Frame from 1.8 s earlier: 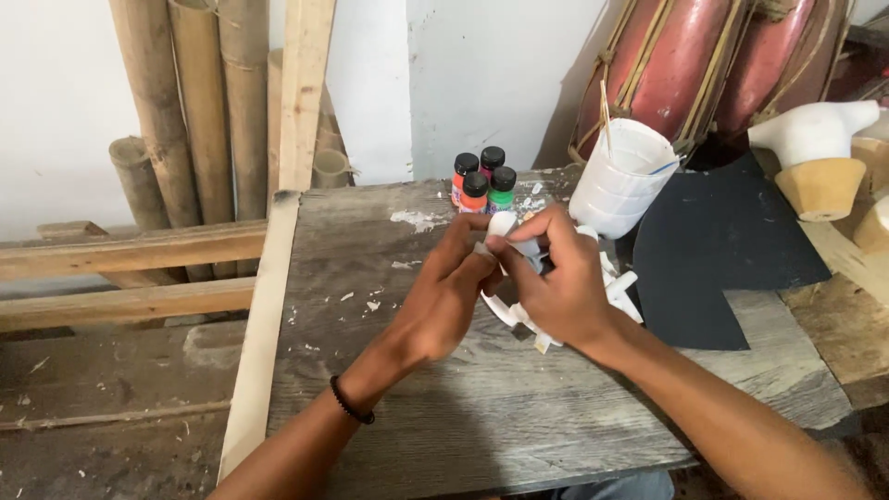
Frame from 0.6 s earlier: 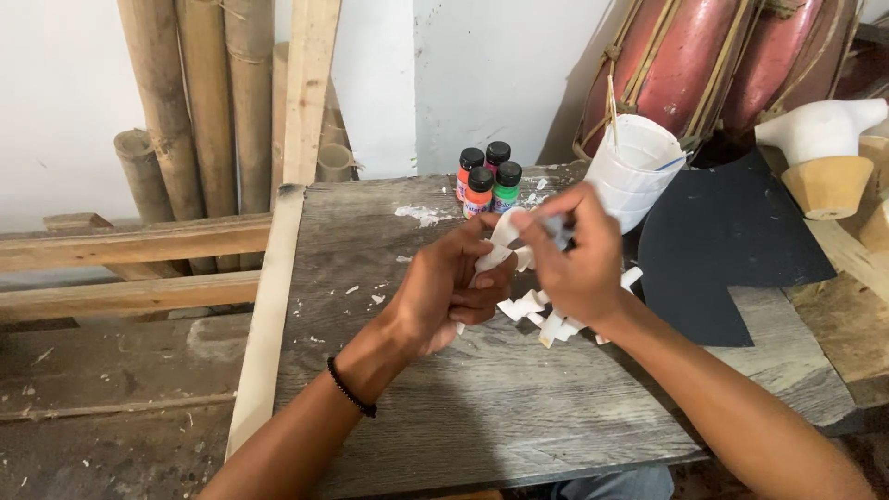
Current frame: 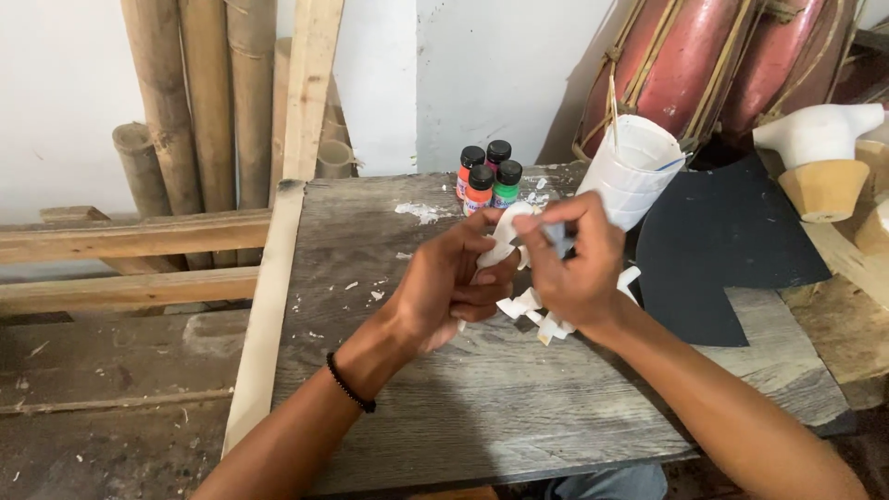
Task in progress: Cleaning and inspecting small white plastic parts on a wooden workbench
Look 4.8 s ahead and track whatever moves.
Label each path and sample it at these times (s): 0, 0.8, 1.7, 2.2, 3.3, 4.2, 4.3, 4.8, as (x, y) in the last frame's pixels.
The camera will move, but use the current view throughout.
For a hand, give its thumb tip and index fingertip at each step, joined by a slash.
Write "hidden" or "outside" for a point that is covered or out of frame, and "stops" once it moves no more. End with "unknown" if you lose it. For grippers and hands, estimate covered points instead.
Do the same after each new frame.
small folded gray sandpaper: (553, 236) (549, 246) (570, 215) (559, 212) (576, 211) (573, 208) (569, 215) (562, 224)
left hand: (490, 243)/(520, 220) (493, 244)/(523, 220) (497, 249)/(523, 219) (494, 241)/(523, 217) (508, 277)/(526, 229) (510, 274)/(531, 231) (503, 266)/(521, 225) (511, 274)/(519, 219)
right hand: (519, 220)/(542, 226) (521, 223)/(539, 227) (535, 198)/(552, 207) (531, 193)/(553, 199) (541, 199)/(553, 216) (538, 197)/(549, 217) (534, 200)/(547, 219) (525, 211)/(540, 234)

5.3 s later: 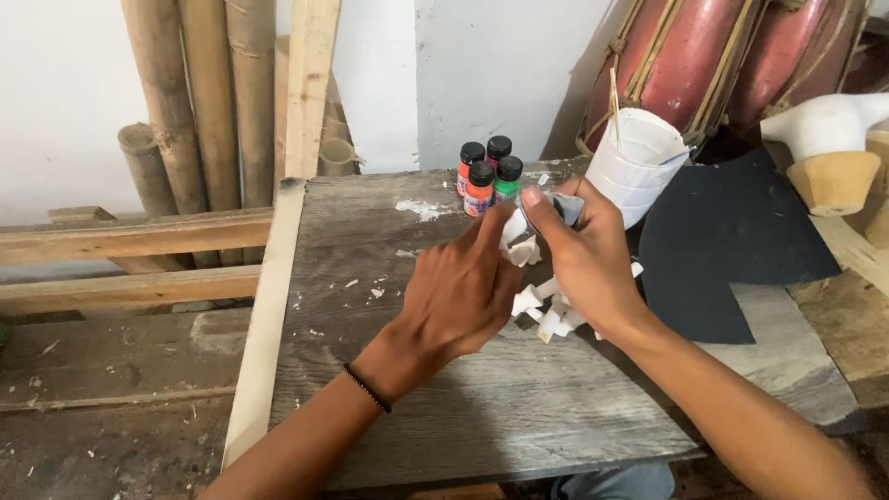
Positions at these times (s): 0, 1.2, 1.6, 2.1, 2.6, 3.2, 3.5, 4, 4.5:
small folded gray sandpaper: (564, 208) (572, 201) (576, 206) (563, 230) (566, 230) (561, 229) (595, 184) (575, 200) (561, 211)
left hand: (501, 265)/(514, 212) (496, 249)/(523, 217) (499, 251)/(523, 216) (499, 245)/(529, 216) (495, 244)/(524, 218) (497, 243)/(525, 214) (490, 238)/(519, 218) (504, 228)/(511, 244) (489, 218)/(492, 267)
right hand: (530, 198)/(540, 222) (538, 189)/(548, 209) (542, 191)/(552, 212) (529, 212)/(550, 228) (534, 203)/(551, 216) (527, 206)/(554, 218) (564, 165)/(582, 185) (542, 181)/(561, 197) (526, 200)/(540, 215)

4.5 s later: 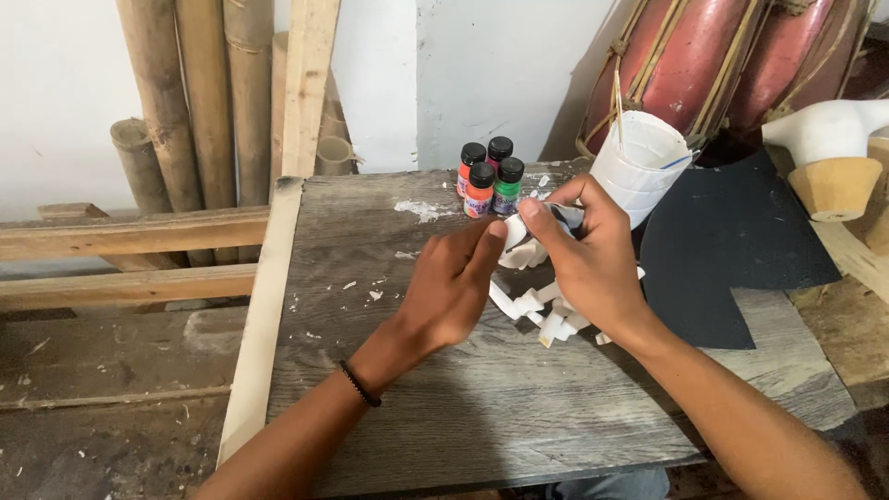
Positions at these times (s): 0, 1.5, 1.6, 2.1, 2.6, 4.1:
small white carved part with rounded end: (513, 233) (504, 241) (508, 236) (505, 230) (499, 235) (496, 251)
small folded gray sandpaper: (567, 217) (553, 225) (562, 220) (547, 238) (544, 236) (536, 236)
left hand: (494, 223)/(495, 272) (512, 257)/(519, 218) (510, 251)/(524, 211) (512, 250)/(506, 216) (503, 251)/(504, 217) (503, 259)/(506, 231)
right hand: (531, 204)/(545, 220) (523, 212)/(553, 220) (532, 204)/(560, 211) (525, 226)/(543, 228) (528, 223)/(542, 227) (517, 223)/(537, 227)

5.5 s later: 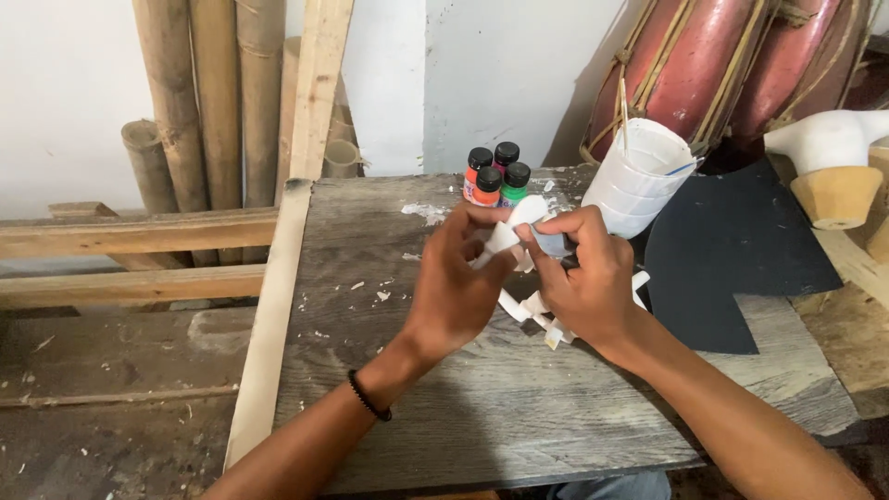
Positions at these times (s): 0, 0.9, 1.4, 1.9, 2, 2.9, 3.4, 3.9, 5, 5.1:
small white carved part with rounded end: (508, 232) (517, 242) (518, 240) (520, 240) (515, 239) (519, 238) (523, 239) (529, 229) (519, 232) (517, 234)
small folded gray sandpaper: (550, 242) (571, 217) (573, 216) (580, 208) (572, 223) (589, 210) (592, 204) (610, 200) (574, 221) (567, 231)
left hand: (512, 250)/(508, 217) (525, 255)/(517, 222) (522, 254)/(517, 222) (522, 255)/(519, 224) (522, 253)/(517, 223) (531, 255)/(521, 222) (535, 257)/(525, 225) (534, 250)/(534, 217) (516, 242)/(524, 221) (518, 247)/(529, 214)
right hand: (531, 226)/(549, 233) (549, 204)/(569, 211) (551, 199)/(572, 209) (554, 195)/(576, 204) (539, 209)/(560, 217) (567, 193)/(584, 203) (570, 187)/(588, 195) (582, 184)/(592, 190) (547, 208)/(569, 215) (539, 221)/(562, 225)

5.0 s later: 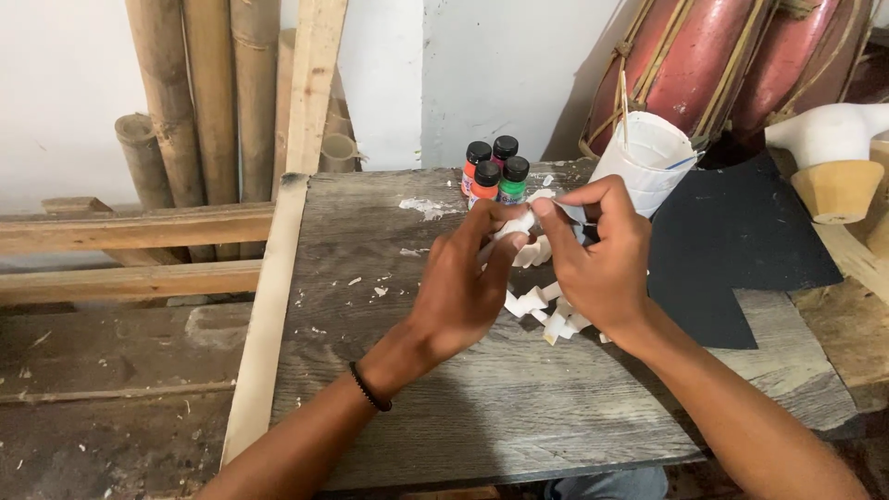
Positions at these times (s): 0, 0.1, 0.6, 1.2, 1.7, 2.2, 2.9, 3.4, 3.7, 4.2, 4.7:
left hand: (513, 237)/(522, 216) (515, 241)/(526, 208) (520, 235)/(521, 194) (517, 244)/(520, 206) (521, 242)/(524, 208) (526, 236)/(530, 205) (518, 237)/(523, 207) (514, 243)/(516, 208) (519, 234)/(523, 198) (517, 237)/(523, 204) (513, 240)/(521, 209)
right hand: (545, 202)/(567, 209) (537, 215)/(560, 220) (528, 214)/(554, 217) (538, 215)/(554, 213) (543, 206)/(562, 208) (549, 207)/(571, 210) (533, 220)/(557, 226) (531, 214)/(555, 218) (547, 201)/(569, 206) (548, 201)/(567, 205) (535, 213)/(559, 212)

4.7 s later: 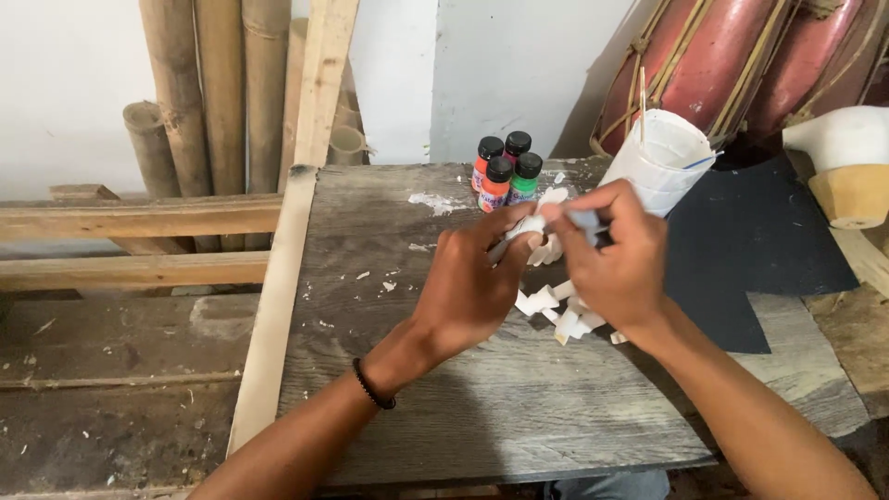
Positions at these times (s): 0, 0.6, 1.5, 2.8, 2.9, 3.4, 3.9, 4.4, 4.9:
small white carved part with rounded end: (529, 225) (538, 223) (539, 217) (545, 225) (547, 220) (548, 218) (545, 219) (541, 229) (540, 233)
small folded gray sandpaper: (585, 222) (602, 209) (579, 231) (597, 228) (614, 210) (604, 215) (595, 231) (601, 230) (602, 238)
left hand: (525, 240)/(534, 208) (528, 235)/(538, 210) (525, 226)/(548, 218) (526, 221)/(535, 270) (532, 219)/(546, 268) (528, 228)/(542, 260) (529, 223)/(543, 258) (528, 209)/(544, 249) (524, 212)/(540, 254)
right hand: (548, 212)/(572, 212) (573, 190)/(597, 198) (546, 218)/(571, 223) (555, 214)/(575, 218) (585, 186)/(605, 201) (576, 198)/(600, 207) (554, 215)/(581, 222) (554, 213)/(582, 222) (561, 214)/(592, 223)

